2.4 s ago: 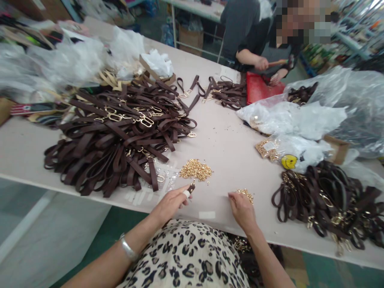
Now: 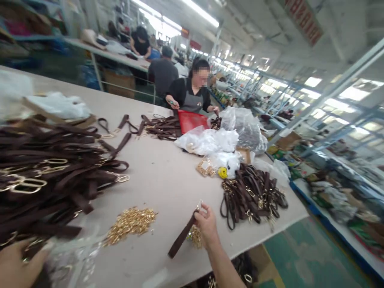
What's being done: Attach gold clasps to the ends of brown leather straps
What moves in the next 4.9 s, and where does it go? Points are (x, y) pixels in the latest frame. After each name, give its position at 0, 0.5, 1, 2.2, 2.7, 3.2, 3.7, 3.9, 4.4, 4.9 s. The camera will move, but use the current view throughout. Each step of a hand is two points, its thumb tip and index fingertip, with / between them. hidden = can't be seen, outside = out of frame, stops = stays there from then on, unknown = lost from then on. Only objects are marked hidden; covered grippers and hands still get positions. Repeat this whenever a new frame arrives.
brown leather strap with gold clasp: (185, 233) (231, 197) hidden hidden hidden hidden hidden hidden hidden hidden
brown leather strap with gold clasp: hidden (38, 284) outside (96, 282) (108, 278) outside (99, 278) (95, 279) (91, 285) (99, 281)
right hand: (194, 211)/(200, 206) (233, 189)/(233, 189) (143, 249)/(140, 243) (103, 283)/(111, 279) (154, 247)/(157, 241) (184, 232)/(179, 232) (183, 234)/(181, 237) (182, 235)/(181, 239) (182, 228)/(181, 225) (178, 233)/(175, 232)

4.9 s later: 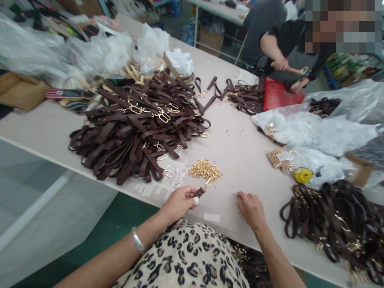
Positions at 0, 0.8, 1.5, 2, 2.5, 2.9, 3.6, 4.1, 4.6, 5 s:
brown leather strap with gold clasp: (198, 193) (202, 190) (198, 196) (233, 205) hidden hidden hidden hidden hidden hidden
brown leather strap with gold clasp: hidden hidden hidden hidden hidden (167, 180) (182, 198) (186, 201) (199, 191) (198, 195)
right hand: (241, 198)/(237, 196) (208, 195)/(209, 192) (207, 197)/(212, 195) (254, 191)/(252, 187) outside (222, 190)/(220, 188) (218, 188)/(216, 191) (217, 201)/(215, 191) (206, 195)/(206, 193) (203, 198)/(202, 197)

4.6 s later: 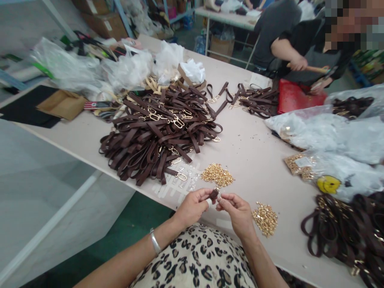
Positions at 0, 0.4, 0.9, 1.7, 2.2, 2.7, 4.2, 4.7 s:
left hand: (211, 206)/(220, 195) (210, 210)/(223, 198) (212, 211)/(226, 208) unknown
right hand: (220, 199)/(220, 197) (217, 202)/(216, 201) (217, 203)/(220, 207) unknown

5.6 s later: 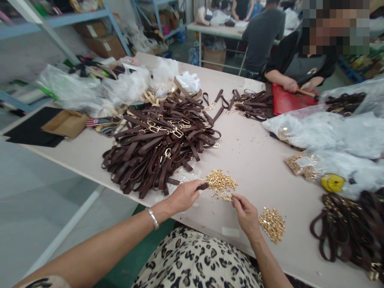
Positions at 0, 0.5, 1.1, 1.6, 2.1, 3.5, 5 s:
brown leather strap with gold clasp: (202, 186) (216, 198) (217, 204) (220, 208) (216, 204) (220, 203) hidden
left hand: (197, 192)/(206, 187) (214, 207)/(223, 197) (219, 212)/(228, 203) (216, 217)/(229, 209) (217, 210)/(222, 204) (217, 212)/(224, 206) (184, 181)/(189, 184)
right hand: (235, 200)/(232, 195) (224, 204)/(223, 202) (222, 207)/(221, 206) (221, 210)/(227, 212) (267, 206)/(264, 201) (225, 208)/(225, 207) outside

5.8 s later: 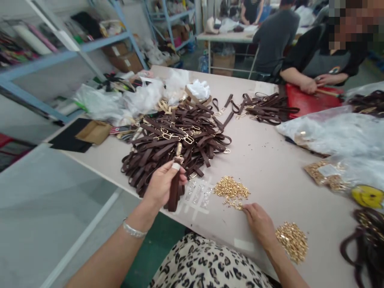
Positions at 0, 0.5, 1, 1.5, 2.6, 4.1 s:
brown leather strap with gold clasp: (175, 184) (202, 214) (226, 206) (224, 210) (222, 218) (237, 215)
left hand: (183, 167)/(184, 163) (214, 207)/(216, 197) (231, 217)/(237, 211) (227, 220)/(236, 213) (234, 220)/(234, 208) (235, 226)/(240, 217)
right hand: (245, 209)/(243, 210) (248, 207)/(248, 210) (231, 211)/(230, 210) (233, 215)/(232, 214) (278, 229)/(272, 225) (245, 220)/(245, 218)

